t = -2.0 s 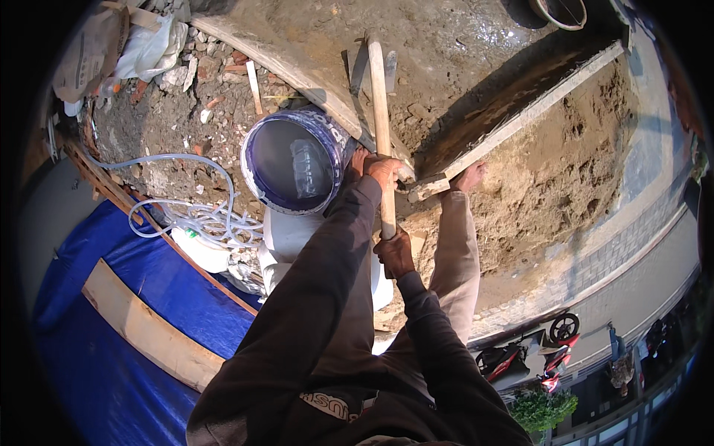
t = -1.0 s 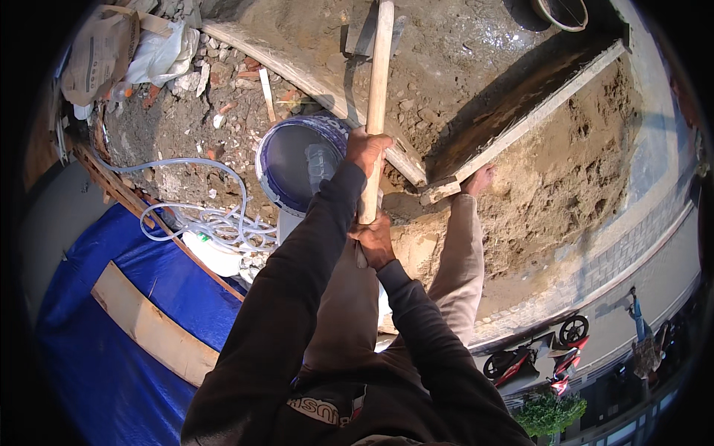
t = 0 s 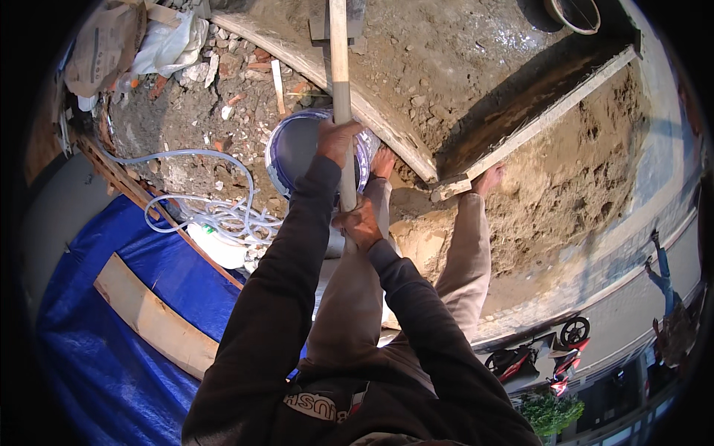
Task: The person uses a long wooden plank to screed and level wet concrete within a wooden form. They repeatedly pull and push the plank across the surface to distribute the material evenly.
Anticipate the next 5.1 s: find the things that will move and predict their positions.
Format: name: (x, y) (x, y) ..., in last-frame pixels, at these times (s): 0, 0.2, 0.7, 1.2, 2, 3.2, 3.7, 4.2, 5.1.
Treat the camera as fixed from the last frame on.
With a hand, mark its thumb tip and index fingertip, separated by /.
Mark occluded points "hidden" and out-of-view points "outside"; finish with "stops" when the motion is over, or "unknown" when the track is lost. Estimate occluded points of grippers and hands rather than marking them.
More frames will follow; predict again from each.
hoe with wooden handle: (341, 95) (365, 102) (339, 98) (319, 85) (325, 76) (339, 73) (337, 71) (352, 77) (336, 74)
left hand: (367, 123)/(360, 122) (387, 135)/(380, 133) (366, 127)/(357, 126) (349, 108)/(342, 107) (351, 95)/(344, 97) (358, 91)/(354, 94) (360, 86)/(355, 88) (378, 97)/(372, 99) (363, 90)/(359, 93)
right hand: (339, 220)/(342, 205) (352, 235)/(357, 220) (336, 229)/(340, 210) (321, 210)/(326, 196) (321, 202)/(327, 186) (335, 183)/(338, 172) (346, 173)/(346, 158) (376, 182)/(380, 171) (354, 175)/(356, 167)

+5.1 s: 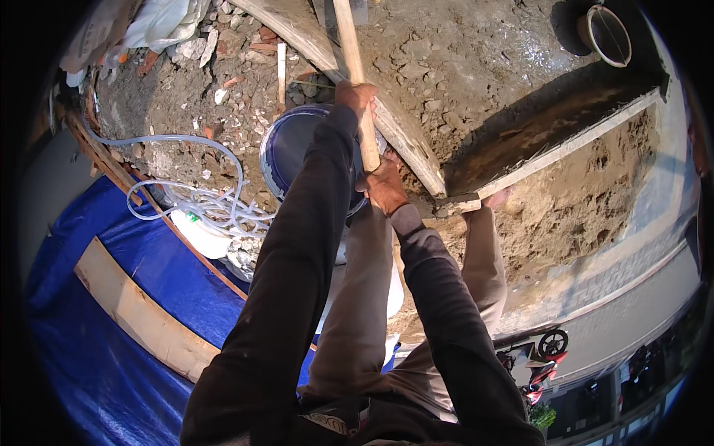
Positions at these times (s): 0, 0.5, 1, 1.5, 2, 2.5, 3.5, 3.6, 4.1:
hoe with wooden handle: (354, 67) (398, 118) (367, 49) (434, 119) (402, 74) (358, 52) (369, 65) (357, 55) (409, 110)
left hand: (381, 90)/(376, 92) (418, 163)/(411, 163) (398, 71)/(388, 71) (454, 145)/(446, 143) (434, 103)/(418, 96) (384, 88)/(377, 87) (410, 93)/(395, 87) (392, 72)/(380, 70) (433, 144)/(427, 148)
right hand: (360, 185)/(364, 176) (384, 243)/(390, 226) (389, 132)/(391, 115) (445, 245)/(445, 235) (414, 223)/(419, 206) (379, 163)/(377, 148) (417, 201)/(420, 183) (402, 162)/(400, 142) (431, 237)/(429, 225)

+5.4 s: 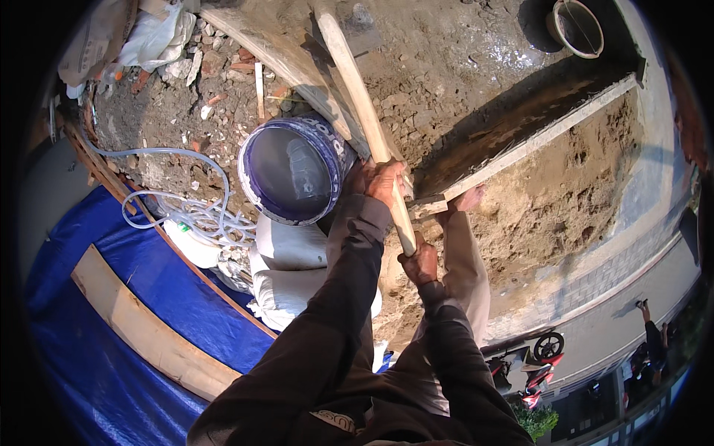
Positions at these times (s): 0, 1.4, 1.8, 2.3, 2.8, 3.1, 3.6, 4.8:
hoe with wooden handle: (367, 114) (341, 93) (387, 118) (382, 120) (392, 108) (420, 145) (431, 190) (227, 278)
left hand: (403, 163)/(397, 161) (368, 107)/(361, 109) (412, 146)/(407, 148) (409, 153)/(402, 153) (413, 138)/(406, 138) (432, 183)/(427, 186) (442, 226)/(437, 225) (283, 120)/(296, 122)
right hand: (404, 253)/(409, 237) (379, 208)/(381, 194) (408, 241)/(411, 228) (411, 249)/(416, 233) (402, 215)/(407, 203) (402, 261)/(408, 251) (403, 308)/(409, 301) outside

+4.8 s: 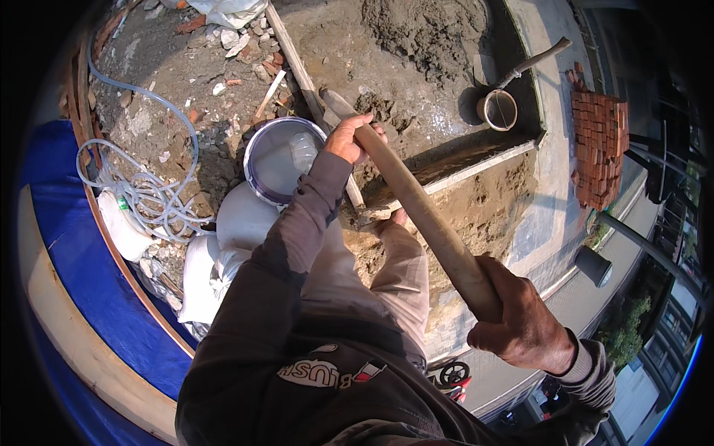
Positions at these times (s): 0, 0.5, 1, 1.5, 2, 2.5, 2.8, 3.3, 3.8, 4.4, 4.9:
hoe with wooden handle: (382, 156) (264, 173) (208, 178) (345, 116) (378, 129) (380, 162) (403, 141) (396, 174) (385, 188) (388, 186) (402, 175)
left hand: (370, 115)/(367, 119) (253, 153)/(254, 157) (221, 159)/(218, 167) (370, 135)/(362, 133) (389, 152)/(383, 152) (388, 192)/(382, 192) (411, 156)/(404, 154) (398, 201)/(394, 200) (387, 215)/(383, 216) (397, 204)/(392, 204) (402, 157)/(400, 162)
right hand: (483, 329)/(477, 272) (408, 259)/(398, 238) (362, 249)/(357, 233) (409, 265)/(408, 253) (377, 192)/(380, 187) (374, 254)/(378, 245) (392, 198)/(395, 193) (366, 244)/(369, 239) (360, 261)/(367, 261) (390, 257)/(401, 247) (432, 273)/(438, 248)

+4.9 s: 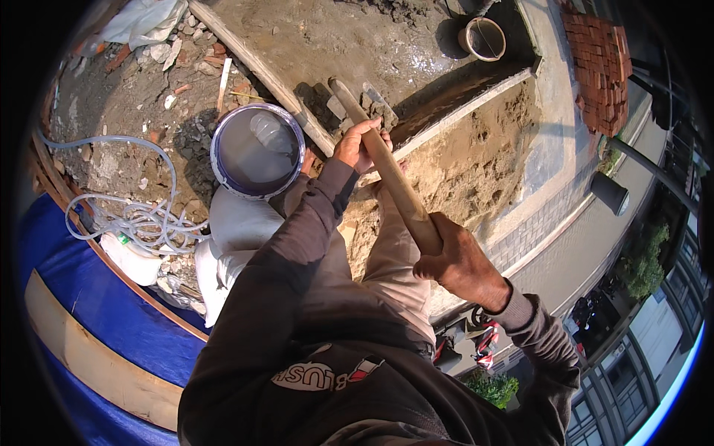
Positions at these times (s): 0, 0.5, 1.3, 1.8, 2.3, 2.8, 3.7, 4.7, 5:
hoe with wooden handle: (375, 145) (261, 175) (261, 124) (352, 102) (365, 142) (369, 111) (391, 126) (376, 154) (398, 154)
left hand: (376, 119)/(377, 123) (213, 122)/(226, 128) (285, 116)/(277, 116) (372, 122)/(366, 126) (380, 186)/(375, 189) (378, 137)/(372, 140) (389, 152)/(380, 148) (379, 179)/(372, 178) (410, 165)/(404, 168)
right hand: (421, 269)/(428, 232) (456, 318)/(439, 276) (371, 246)/(376, 230) (370, 187)/(372, 173) (372, 242)/(377, 231) (365, 184)/(369, 176) (356, 187)/(359, 178) (342, 218)/(348, 213) (381, 203)/(379, 204)

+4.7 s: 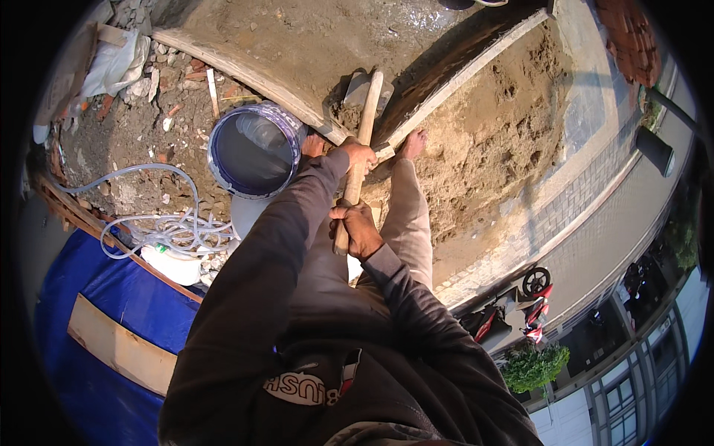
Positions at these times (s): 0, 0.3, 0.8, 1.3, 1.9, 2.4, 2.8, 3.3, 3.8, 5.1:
hoe with wooden handle: (364, 134) (379, 133) (306, 129) (209, 203) (248, 154) (343, 88) (366, 104) (381, 122) (374, 138) (218, 174)
left hand: (377, 160)/(371, 158) (403, 141)/(399, 144) (314, 69)/(326, 73) (173, 178)/(182, 185) (238, 137)/(240, 139) (370, 104)/(367, 112) (390, 134)/(387, 136) (405, 154)/(400, 157) (386, 170)/(381, 167) (188, 97)/(211, 88)
right hand: (329, 214)/(338, 206) (357, 198)/(357, 198) (302, 302)/(308, 257) (379, 250)/(365, 233) (416, 239)/(415, 223) (384, 184)/(383, 170) (394, 197)/(395, 189) (406, 207)/(401, 207) (355, 225)/(358, 227) (361, 368)/(344, 327)

